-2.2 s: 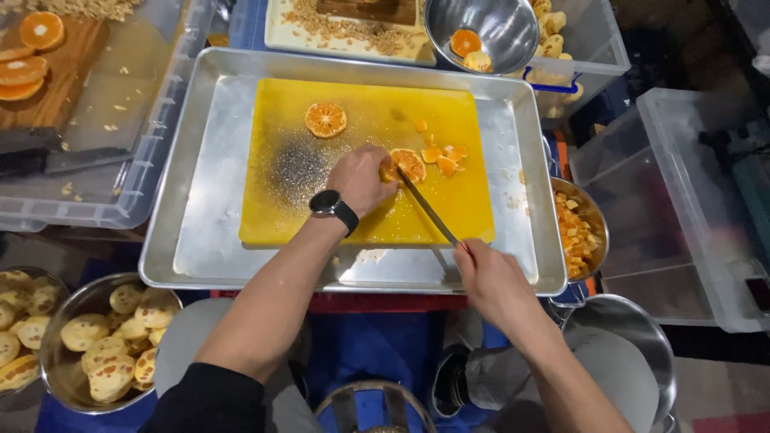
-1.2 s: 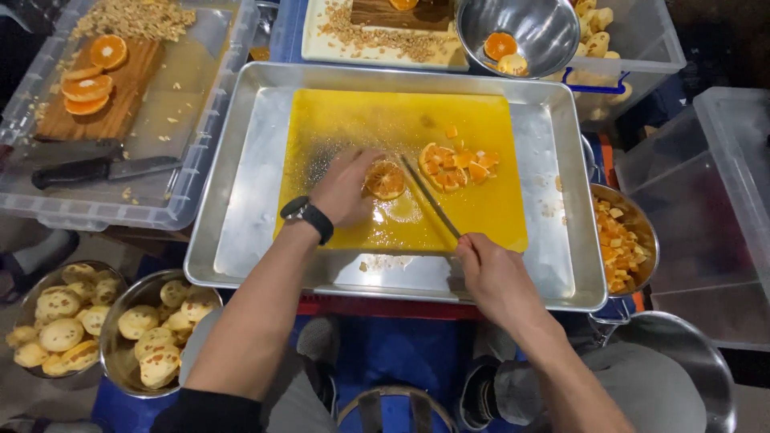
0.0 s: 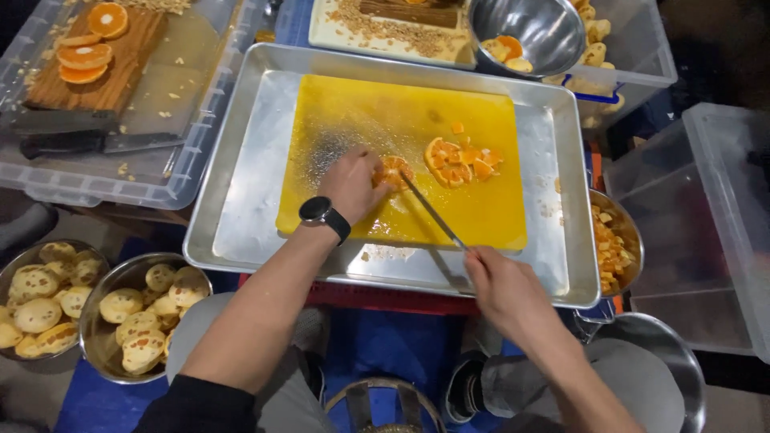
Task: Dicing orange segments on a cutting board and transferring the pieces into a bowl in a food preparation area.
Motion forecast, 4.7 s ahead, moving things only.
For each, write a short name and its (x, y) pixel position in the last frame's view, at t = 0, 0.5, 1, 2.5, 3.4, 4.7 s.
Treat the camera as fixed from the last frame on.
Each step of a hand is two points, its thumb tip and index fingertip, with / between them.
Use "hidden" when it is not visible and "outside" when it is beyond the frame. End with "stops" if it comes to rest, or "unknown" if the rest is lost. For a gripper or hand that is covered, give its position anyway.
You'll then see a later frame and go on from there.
knife with red handle: (450, 233) (410, 196) (480, 259) (422, 198) (422, 216) (508, 214)
left hand: (386, 189)/(379, 175) (386, 190)/(380, 180) (377, 185)/(400, 150) (405, 188)/(391, 160) (388, 188)/(385, 168) (468, 146)/(443, 126)
right hand: (466, 256)/(470, 269) (421, 209)/(425, 221) (502, 287)/(501, 303) (434, 212)/(432, 230) (435, 232)/(434, 250) (507, 224)/(503, 228)

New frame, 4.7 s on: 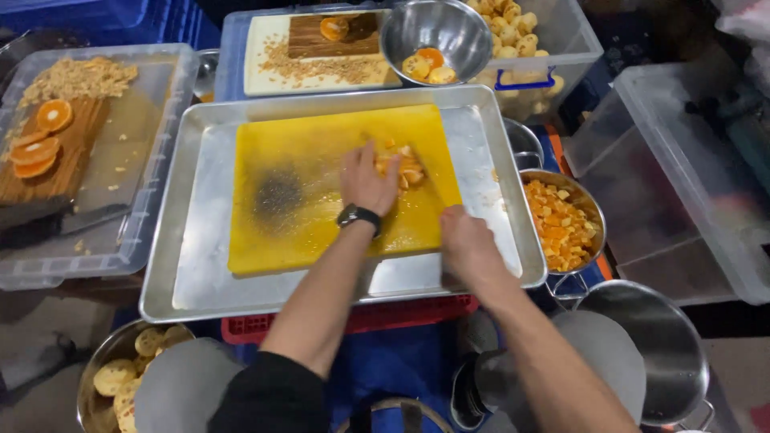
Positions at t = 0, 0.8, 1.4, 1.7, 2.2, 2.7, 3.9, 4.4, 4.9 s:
knife with red handle: (445, 210) (405, 207) (585, 222) (579, 253) (596, 203) (455, 209) (631, 246) (541, 237) (582, 253)
bunch of diced orange pieces: (401, 167) (378, 145) (572, 140) hidden hidden hidden hidden hidden hidden
left hand: (396, 156)/(372, 143) (386, 143)/(376, 133) (572, 137)/(570, 126) (563, 180)/(549, 173) (399, 109)/(393, 100) (406, 177)/(398, 171) (566, 174)/(560, 171) (564, 145)/(559, 144) (615, 183)/(606, 185)
right hand: (444, 220)/(445, 225) (416, 213)/(405, 225) (595, 229)/(589, 249) (583, 253)/(583, 265) (593, 215)/(595, 217) (465, 212)/(462, 219) (637, 259)/(627, 281) (558, 254)/(553, 253) (580, 260)/(589, 266)

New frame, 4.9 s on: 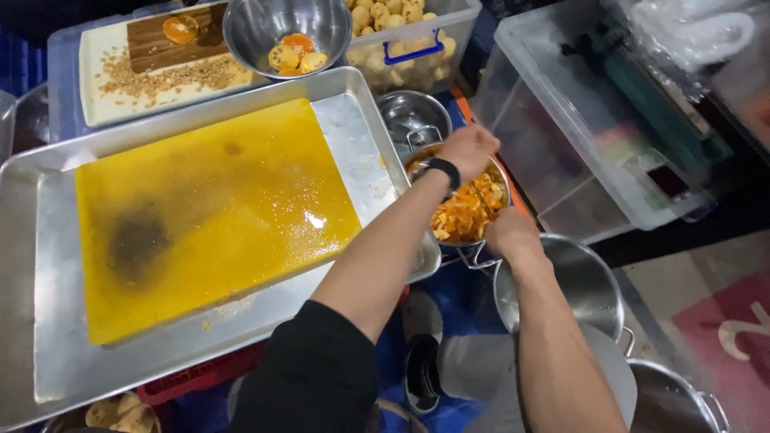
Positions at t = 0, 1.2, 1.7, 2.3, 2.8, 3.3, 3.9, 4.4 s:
knife with red handle: (491, 216) (322, 226) (299, 223) (306, 228) stops
empty tall steel pot: (565, 289) (565, 289) (565, 289) (565, 289) (565, 289) (553, 300) (578, 291) (578, 291)
left hand: (497, 144)/(492, 147) (156, 217)/(142, 196) (189, 210)/(175, 186) (191, 209)/(180, 187) (184, 212)/(196, 205) (167, 223)/(157, 202) (172, 227)/(160, 202) (167, 235)/(149, 208)
right hand: (486, 225)/(498, 229) (340, 250)/(338, 230) (315, 237)/(315, 216) (546, 263)/(545, 263) (529, 410)/(523, 422) (518, 332)/(513, 335) (533, 324)/(522, 329) (469, 262)/(489, 261)

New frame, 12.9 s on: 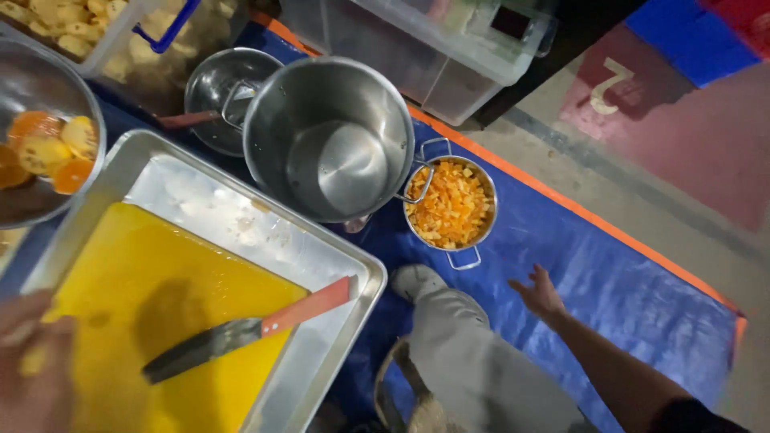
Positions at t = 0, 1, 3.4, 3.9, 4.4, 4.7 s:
left hand: (77, 325)/(54, 306) outside/(676, 249) unknown
right hand: (511, 282)/(539, 267) outside outside outside outside outside

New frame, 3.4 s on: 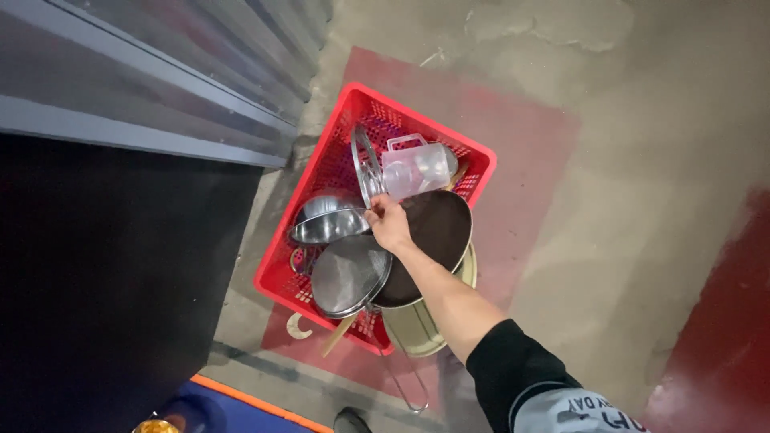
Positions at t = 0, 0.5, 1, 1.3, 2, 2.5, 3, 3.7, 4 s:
round steel pot lid: (367, 168) (372, 206) outside outside outside outside outside outside outside
right hand: (367, 214)/(369, 210) (387, 225)/(386, 218) outside outside outside outside outside outside outside

